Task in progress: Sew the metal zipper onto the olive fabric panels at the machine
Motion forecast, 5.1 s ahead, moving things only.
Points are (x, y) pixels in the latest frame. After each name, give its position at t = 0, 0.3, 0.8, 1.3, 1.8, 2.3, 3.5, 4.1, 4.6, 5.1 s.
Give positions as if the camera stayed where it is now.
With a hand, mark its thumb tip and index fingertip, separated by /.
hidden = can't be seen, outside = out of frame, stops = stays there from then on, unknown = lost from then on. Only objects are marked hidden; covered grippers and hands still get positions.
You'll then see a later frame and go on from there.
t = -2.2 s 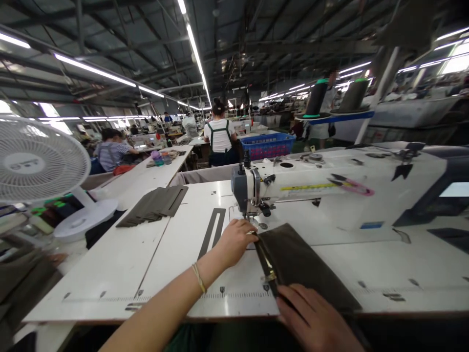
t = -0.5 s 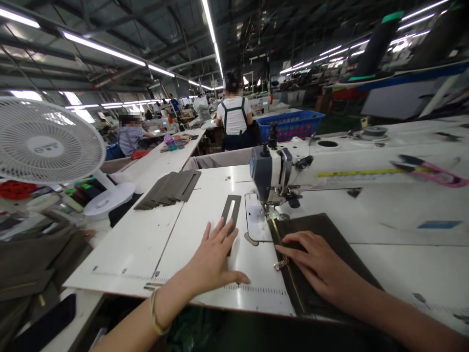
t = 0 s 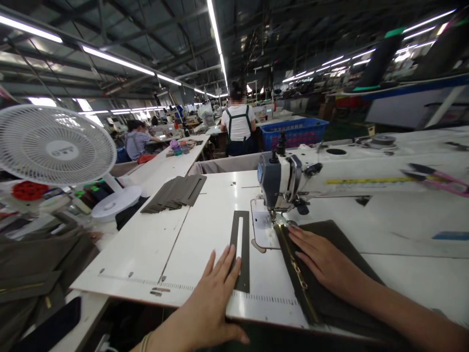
olive fabric panel with metal zipper: (333, 276) (325, 268) (329, 282) (332, 272) (326, 258) (328, 261) (329, 261) (330, 262) (330, 261) (326, 250)
slotted olive fabric strip: (240, 246) (247, 267) (258, 269) (291, 271) (283, 258) (281, 257) (280, 255) (280, 256) (289, 261) (288, 252)
left hand: (247, 346)/(245, 263) (237, 299)/(250, 274) (242, 237)/(252, 234) (278, 252)/(283, 252) (275, 251)/(278, 250) (270, 251)/(273, 250) (273, 249)/(278, 246) (276, 251)/(280, 244) (282, 247)/(284, 243) (277, 237)/(282, 232)
right hand: (305, 251)/(288, 238) (301, 251)/(285, 234) (300, 257)/(284, 240) (306, 260)/(285, 238) (287, 252)/(276, 234) (280, 254)/(278, 233) (275, 258)/(280, 233) (281, 256)/(281, 234) (305, 261)/(286, 235) (302, 242)/(285, 223)

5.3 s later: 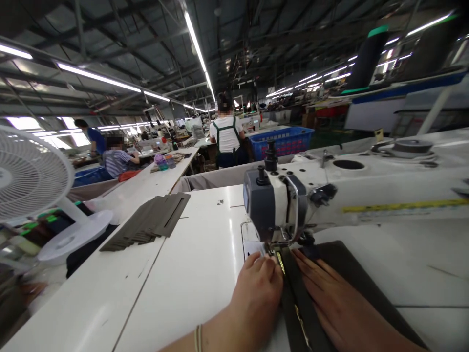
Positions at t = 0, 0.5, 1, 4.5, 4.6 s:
olive fabric panel with metal zipper: (348, 293) (336, 283) (338, 286) (331, 276) (325, 271)
slotted olive fabric strip: (295, 298) (293, 297) (293, 298) (287, 268) (285, 273)
left hand: (281, 276)/(284, 270) (282, 277)/(283, 272) (282, 278)/(284, 271) (275, 290)/(283, 266) (274, 295)/(282, 267)
right hand: (312, 292)/(286, 262) (314, 292)/(281, 262) (313, 292)/(282, 261) (313, 301)/(288, 293) (305, 281)/(286, 277)

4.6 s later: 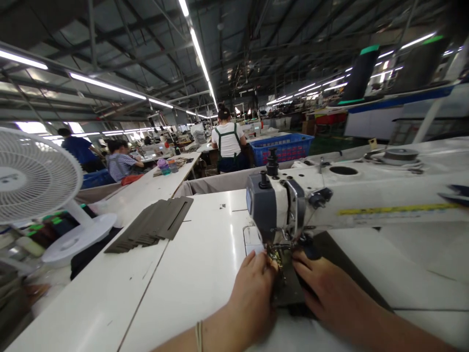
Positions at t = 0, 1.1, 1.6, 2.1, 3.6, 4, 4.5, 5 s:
olive fabric panel with metal zipper: (326, 274) (297, 267) (308, 259) (321, 259) (330, 280) (333, 278) (333, 276) (328, 264)
slotted olive fabric strip: (287, 276) (283, 267) (287, 267) (291, 270) (290, 279) (292, 282) (293, 275) (288, 264)
left hand: (277, 298)/(284, 270) (287, 288)/(281, 283) (286, 275)/(280, 275) (284, 272)/(275, 271) (283, 295)/(288, 289) (288, 288)/(288, 289) (289, 285)/(287, 284) (278, 269)/(279, 271)

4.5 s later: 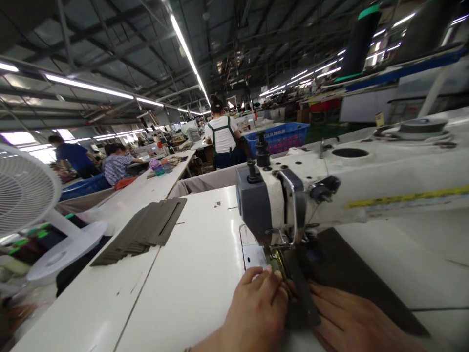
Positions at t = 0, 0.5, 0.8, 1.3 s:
olive fabric panel with metal zipper: (341, 279) (333, 264) (330, 262) (326, 256)
slotted olive fabric strip: (295, 280) (288, 266) (286, 264) (283, 259)
left hand: (290, 293)/(288, 290) (278, 271)/(279, 273) (279, 283)/(282, 280) (277, 270)/(277, 278)
right hand: (318, 320)/(286, 317) (305, 285)/(284, 297) (313, 296)/(287, 294) (313, 289)/(283, 287)

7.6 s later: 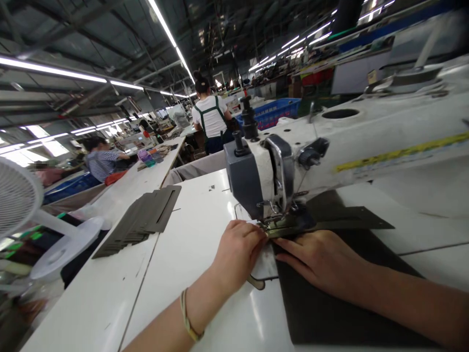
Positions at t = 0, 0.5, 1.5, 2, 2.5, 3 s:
olive fabric panel with metal zipper: (344, 279) (342, 269) (344, 274) (342, 270) (333, 268) (305, 308)
slotted olive fabric strip: (326, 222) (325, 220) (324, 213) (321, 211) (320, 214) (298, 302)
left hand: (267, 239)/(270, 240) (268, 244)/(271, 244) (267, 237)/(270, 239) (268, 234)/(267, 240) (263, 234)/(265, 239) (275, 292)/(287, 290)
right hand: (286, 255)/(276, 246) (291, 246)/(271, 233) (290, 242)/(270, 233) (287, 239)/(269, 231) (302, 229)/(283, 226) (345, 310)/(332, 336)

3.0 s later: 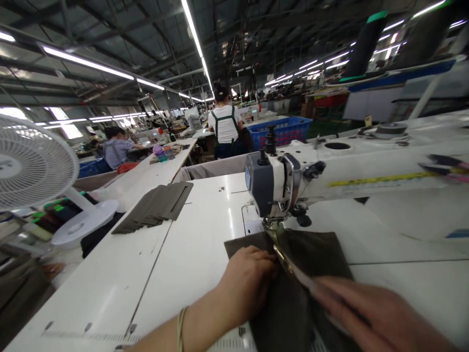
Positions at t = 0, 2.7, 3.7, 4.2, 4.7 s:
olive fabric panel with metal zipper: (297, 284) (317, 277) (322, 267) (332, 279) (342, 283)
slotted olive fabric strip: (292, 279) (283, 274) (289, 270) (294, 278) (299, 285)
left hand: (273, 274)/(283, 274) (273, 256)/(279, 254) (273, 249)/(280, 242) (279, 248)/(282, 246) (281, 247)/(281, 245)

